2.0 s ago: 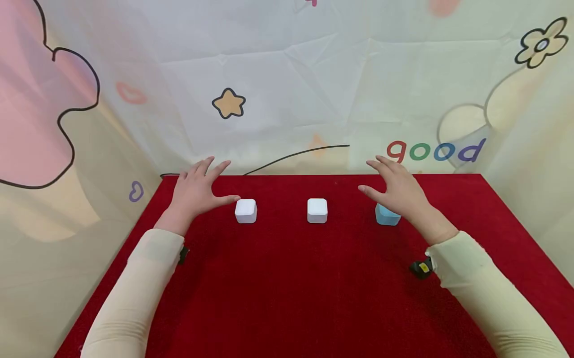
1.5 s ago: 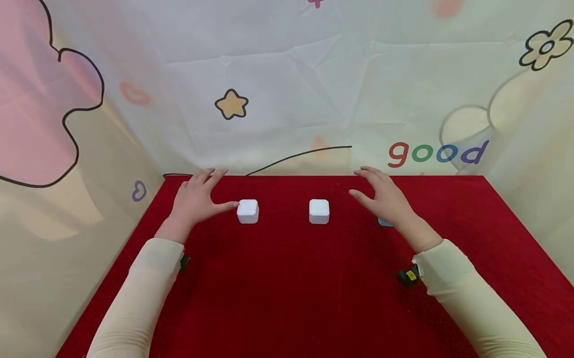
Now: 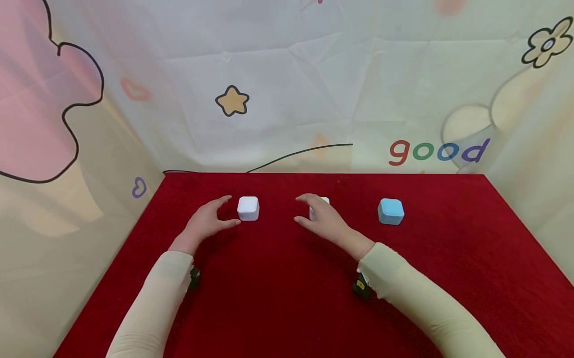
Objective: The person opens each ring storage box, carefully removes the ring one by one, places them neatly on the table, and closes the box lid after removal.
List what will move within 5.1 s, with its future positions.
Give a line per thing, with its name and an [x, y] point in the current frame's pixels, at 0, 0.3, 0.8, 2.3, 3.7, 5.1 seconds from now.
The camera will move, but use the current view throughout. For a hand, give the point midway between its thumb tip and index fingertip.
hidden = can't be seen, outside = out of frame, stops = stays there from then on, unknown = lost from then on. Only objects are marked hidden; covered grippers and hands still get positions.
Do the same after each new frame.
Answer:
right hand: [300, 207] [292, 207] [281, 207] [267, 203] [257, 203] [257, 204]

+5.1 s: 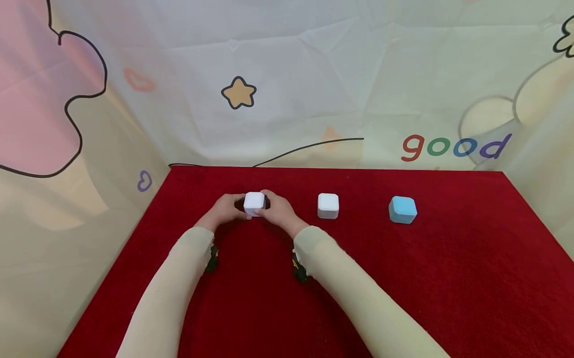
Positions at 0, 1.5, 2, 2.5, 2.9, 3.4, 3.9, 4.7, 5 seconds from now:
right hand: [263, 200] [263, 198] [263, 197] [264, 195] [263, 194] [266, 190] stops

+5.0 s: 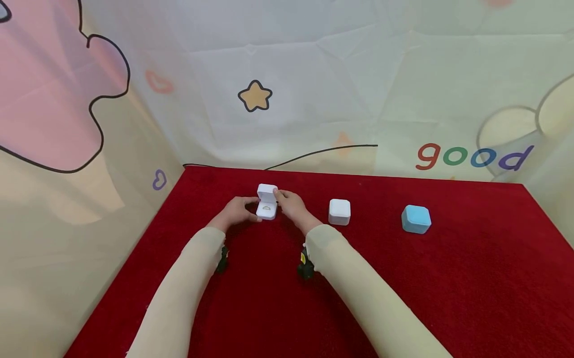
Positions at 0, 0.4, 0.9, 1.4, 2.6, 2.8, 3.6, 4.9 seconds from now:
right hand: [279, 190] [282, 192] [281, 200] [276, 205] stops

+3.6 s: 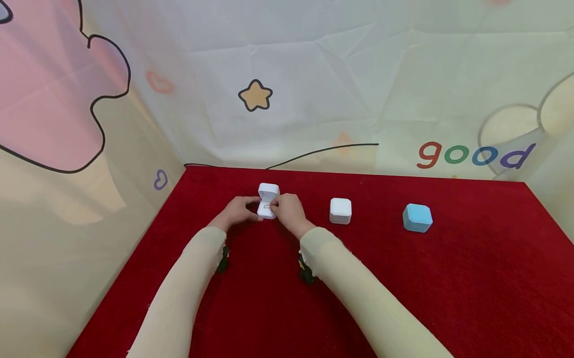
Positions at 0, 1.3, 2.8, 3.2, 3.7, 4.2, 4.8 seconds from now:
right hand: [275, 206] [275, 206] [275, 205] [276, 204] [277, 204] [281, 199] [281, 196]

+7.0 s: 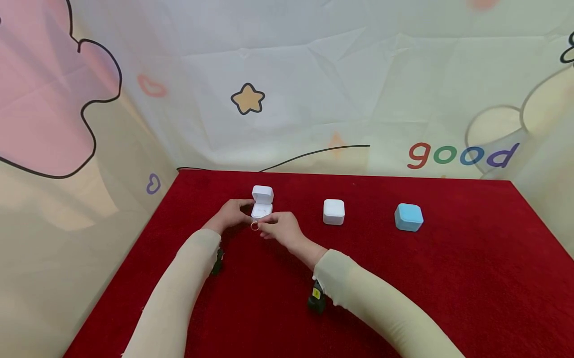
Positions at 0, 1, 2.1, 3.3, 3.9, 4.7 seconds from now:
thin metal ring: [255, 226] [251, 238] [247, 249] [246, 253] stops
right hand: [262, 222] [259, 234] [256, 244] stops

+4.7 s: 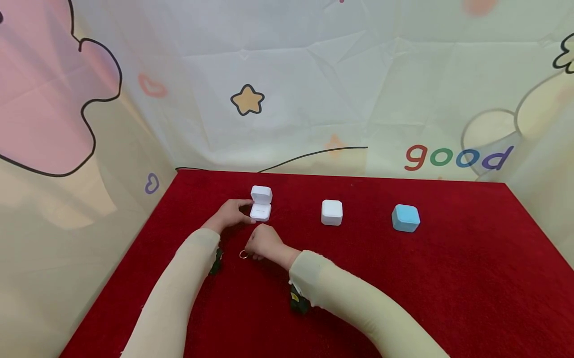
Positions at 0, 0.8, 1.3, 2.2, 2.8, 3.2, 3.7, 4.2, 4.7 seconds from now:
right hand: [254, 247] [258, 226] [271, 210] [281, 195] [279, 190] [276, 189] [273, 189] stops

